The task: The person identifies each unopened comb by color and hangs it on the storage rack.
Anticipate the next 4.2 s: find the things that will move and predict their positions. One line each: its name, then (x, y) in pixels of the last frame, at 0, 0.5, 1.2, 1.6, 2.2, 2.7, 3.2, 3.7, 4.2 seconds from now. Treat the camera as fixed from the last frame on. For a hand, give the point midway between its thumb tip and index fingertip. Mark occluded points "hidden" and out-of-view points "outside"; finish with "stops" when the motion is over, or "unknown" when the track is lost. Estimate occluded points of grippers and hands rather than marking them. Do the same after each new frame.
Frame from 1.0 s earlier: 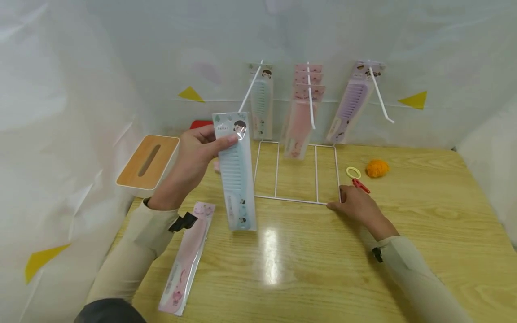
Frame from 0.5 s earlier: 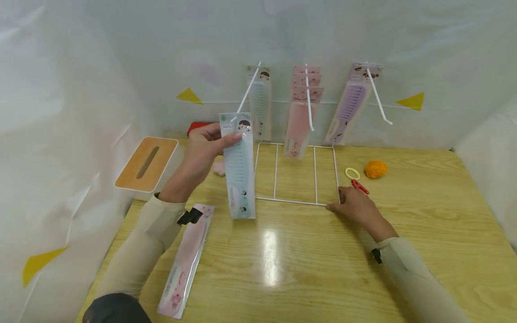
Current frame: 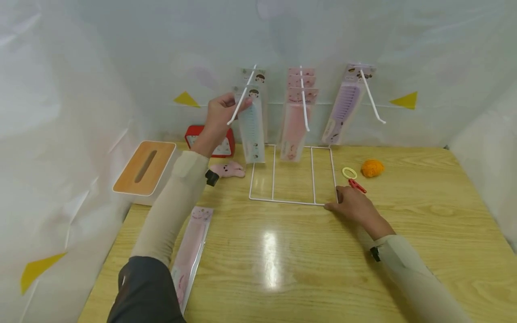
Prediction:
pink comb in clear packaging: (187, 263) (187, 263) (187, 263) (187, 263) (187, 262) (188, 267) (210, 252) (274, 216) hidden
left hand: (251, 102) (248, 98) (231, 185) (211, 215) (204, 222) (206, 220) (225, 205) (281, 180) unknown

